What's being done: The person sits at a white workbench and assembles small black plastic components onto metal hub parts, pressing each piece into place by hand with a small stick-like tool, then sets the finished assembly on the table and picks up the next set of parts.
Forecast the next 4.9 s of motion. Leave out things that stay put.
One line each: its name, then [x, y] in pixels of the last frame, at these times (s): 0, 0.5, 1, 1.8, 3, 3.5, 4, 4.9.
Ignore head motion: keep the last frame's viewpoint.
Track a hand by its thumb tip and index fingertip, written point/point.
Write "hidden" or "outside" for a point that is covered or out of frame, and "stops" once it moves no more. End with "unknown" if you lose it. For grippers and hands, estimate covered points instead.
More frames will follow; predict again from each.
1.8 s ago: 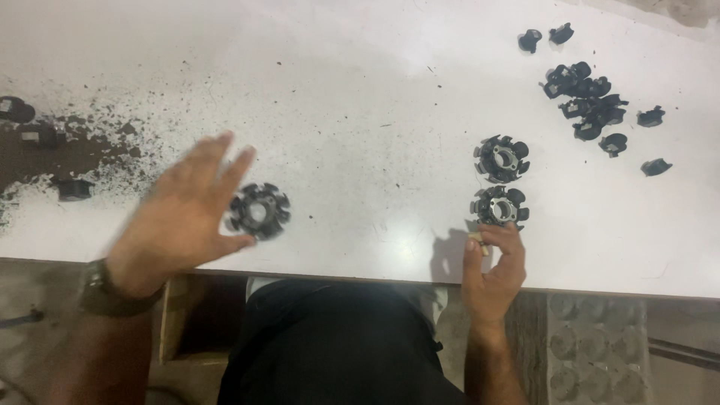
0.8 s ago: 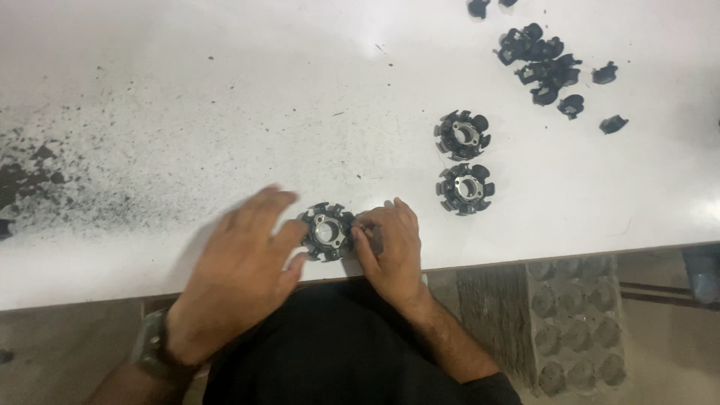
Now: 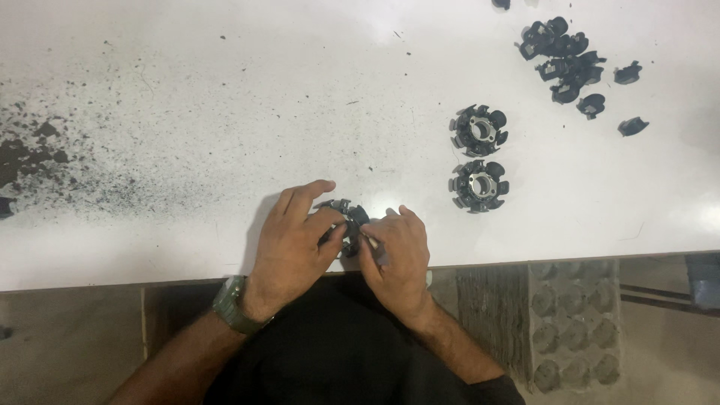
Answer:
black stator ring with metal hub: [340, 228] [353, 229] [345, 231] [349, 238] [369, 245] [357, 245] [359, 249] [538, 203]
small blade tool with pale yellow handle: [370, 240] [371, 238] [371, 242] [378, 235] [369, 243] [369, 244] [439, 238] [548, 229]
left hand: [343, 230]/[339, 221] [349, 228]/[344, 223] [345, 229]/[341, 224] [341, 224]/[337, 210] [338, 230]/[335, 221] [336, 236]/[335, 221] [343, 249]/[339, 225] [500, 230]/[526, 171]
right hand: [363, 237]/[367, 227] [364, 236]/[369, 228] [362, 237]/[366, 230] [370, 231]/[375, 223] [359, 245]/[363, 235] [360, 245]/[364, 234] [364, 242]/[365, 233] [548, 237]/[562, 235]

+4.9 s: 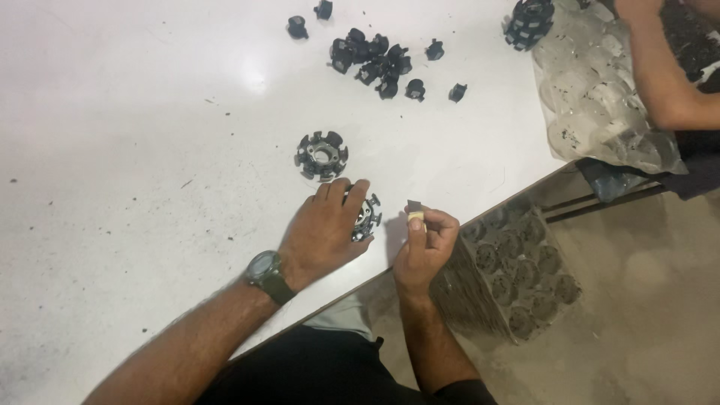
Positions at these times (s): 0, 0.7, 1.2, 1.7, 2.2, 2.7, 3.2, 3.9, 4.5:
black stator ring with metal hub: [356, 214] [415, 196] hidden hidden hidden hidden hidden [486, 111] [486, 111]
black stator ring with metal hub: hidden [406, 202] hidden hidden hidden hidden hidden [480, 115] [480, 115]
black stator ring with metal hub: [322, 155] [393, 209] [480, 121] [483, 118] [486, 114] stops
small blade tool with pale yellow handle: [415, 214] [402, 182] [451, 130] [303, 199] [256, 238] [235, 266] [267, 265] [240, 289] [253, 325]
small black plastic bobbin: outside outside outside outside outside [219, 330] [203, 322] [219, 315] [214, 315]
small black plastic bobbin: hidden hidden hidden outside outside [179, 235] stops
small black plastic bobbin: hidden hidden outside outside outside [151, 193] stops
left hand: [371, 237]/[363, 177] [365, 223]/[359, 153] outside outside [25, 311]/outside [256, 351]/[206, 303] [207, 332]/[208, 306] [214, 363]/[211, 352] [227, 333]/[209, 319]
right hand: [418, 222]/[429, 214] [386, 208]/[399, 189] [440, 146]/[447, 131] [303, 225]/[302, 202] [263, 270]/[256, 248] [242, 303]/[234, 276] [277, 287]/[265, 277] [238, 324]/[241, 300] [251, 327]/[246, 315]

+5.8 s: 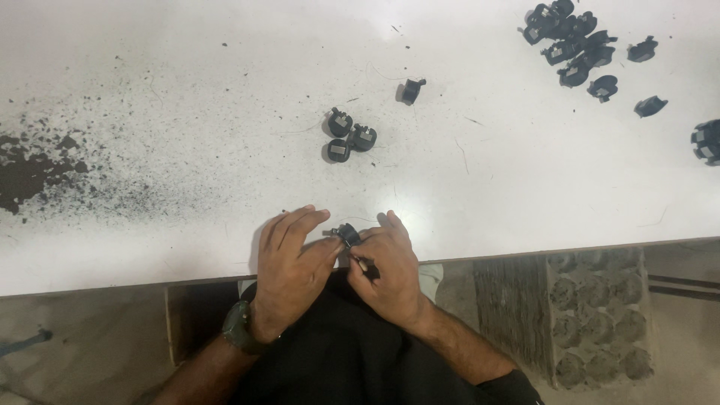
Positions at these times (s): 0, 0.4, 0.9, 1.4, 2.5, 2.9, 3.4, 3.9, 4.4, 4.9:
small blade tool with pale yellow handle: [359, 261] [362, 265] [349, 261] [362, 212] [363, 226] [359, 267] [400, 231] [388, 205] [372, 222] [373, 260]
small black plastic bobbin: [347, 235] [343, 232] [342, 233] [342, 230] [342, 244] [345, 244] [376, 212] [420, 167] stops
small black plastic bobbin: [338, 150] [338, 150] [338, 150] [338, 150] [338, 150] [338, 150] [338, 150] [335, 227] [358, 240] [351, 237]
left hand: [336, 247]/[335, 240] [334, 248]/[332, 241] [331, 247]/[332, 235] [323, 238]/[320, 232] [325, 253]/[317, 254] [329, 258]/[321, 257] [334, 213]/[319, 198] [330, 232]/[342, 215] [342, 257]/[350, 236] [339, 254]/[339, 243]
right hand: [353, 260]/[355, 251] [354, 261]/[357, 257] [353, 259]/[349, 253] [345, 246]/[353, 221] [351, 261]/[354, 241] [351, 264]/[353, 254] [391, 235]/[394, 225] [380, 241]/[378, 218] [355, 254]/[369, 233] [366, 260]/[368, 253]

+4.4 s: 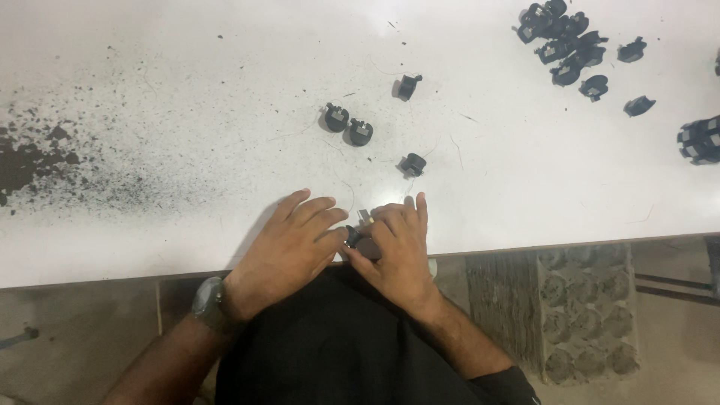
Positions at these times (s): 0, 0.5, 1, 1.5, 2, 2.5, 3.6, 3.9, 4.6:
small blade tool with pale yellow handle: [366, 218] [367, 256] [355, 257] [352, 259] [358, 235] [364, 211] [361, 260] [360, 266] [413, 212]
small black plastic bobbin: [352, 236] [345, 232] [342, 232] [341, 231] [340, 232] [342, 233] [348, 238] [348, 239] [408, 192]
left hand: [335, 253]/[343, 232] [332, 250]/[333, 239] [333, 250]/[331, 246] [329, 247]/[329, 238] [328, 246]/[330, 237] [322, 236]/[331, 214] [334, 245]/[326, 239] [336, 250]/[329, 246] [351, 140]/[361, 130]
right hand: [349, 250]/[363, 229] [359, 256]/[361, 249] [350, 257]/[352, 250] [350, 260]/[352, 254] [348, 254]/[346, 253] [348, 250]/[354, 222] [353, 258]/[358, 247] [351, 262]/[354, 252] [408, 210]/[409, 202]

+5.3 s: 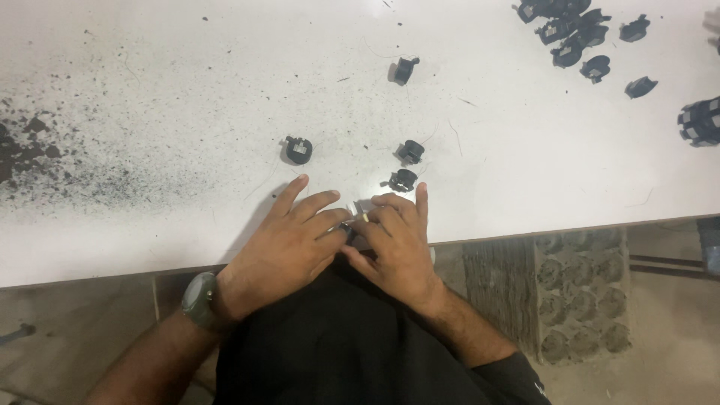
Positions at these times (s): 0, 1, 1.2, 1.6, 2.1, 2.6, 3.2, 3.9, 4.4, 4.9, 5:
small blade tool with pale yellow handle: [363, 214] [355, 254] [354, 255] [351, 254] [349, 254] [370, 203] [360, 208] [362, 259] [356, 258] [379, 225] [388, 214]
small black plastic bobbin: [350, 230] [338, 226] [338, 226] [336, 226] [337, 226] [339, 221] [337, 231] [342, 232] [341, 231] [364, 195] [378, 178]
left hand: [335, 253]/[342, 234] [328, 242]/[327, 237] [330, 242]/[328, 242] [326, 239]/[326, 233] [326, 238]/[327, 233] [324, 234]/[319, 208] [322, 247]/[321, 237] [327, 241]/[318, 238] [329, 242]/[321, 240] [310, 183]/[312, 155] [299, 155]/[308, 118]
right hand: [346, 248]/[355, 222] [349, 251]/[350, 244] [346, 250]/[349, 245] [347, 251]/[349, 246] [347, 248]/[344, 246] [351, 236]/[353, 216] [340, 246]/[348, 222] [351, 253]/[355, 244] [347, 253]/[351, 245] [369, 221]/[369, 214] [380, 214]/[378, 205]

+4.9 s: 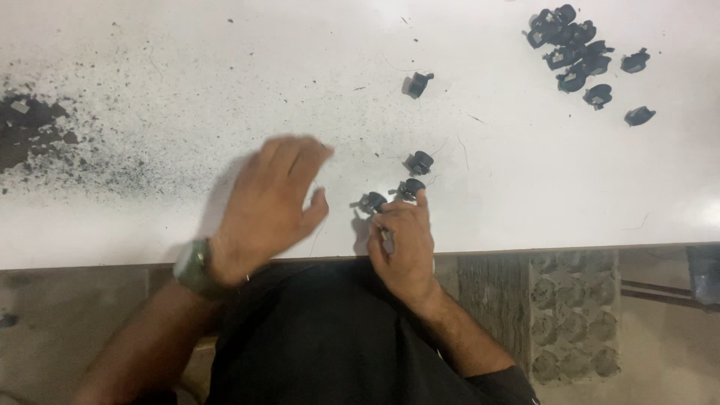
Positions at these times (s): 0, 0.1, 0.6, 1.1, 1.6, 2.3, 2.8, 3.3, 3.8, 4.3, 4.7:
small blade tool with pale yellow handle: [385, 233] [394, 223] [357, 212] [369, 261] [357, 264] [349, 259] [351, 260] [361, 211] [357, 217] [360, 215] [362, 267]
small black plastic bobbin: [372, 202] [386, 187] stops
small black plastic bobbin: [314, 153] [314, 153] [342, 233] [342, 238] [343, 236] [339, 234] [338, 230] [336, 230] [335, 237] [340, 237] [352, 239]
left hand: [321, 188]/[326, 160] [312, 160]/[324, 124] [331, 250]/[334, 234] [330, 252]/[329, 243] [330, 253]/[327, 251] [329, 247]/[326, 240] [325, 248]/[324, 238] [320, 235]/[323, 222] [323, 254]/[326, 241] [324, 243]/[320, 238] [339, 248]/[333, 244]
right hand: [374, 229]/[377, 222] [386, 223]/[386, 213] [342, 250]/[347, 220] [359, 259]/[363, 248] [349, 258]/[351, 252] [348, 263]/[350, 261] [347, 251]/[345, 250] [341, 247]/[345, 220] [338, 252]/[347, 227] [347, 252]/[351, 228] [355, 263]/[360, 254]

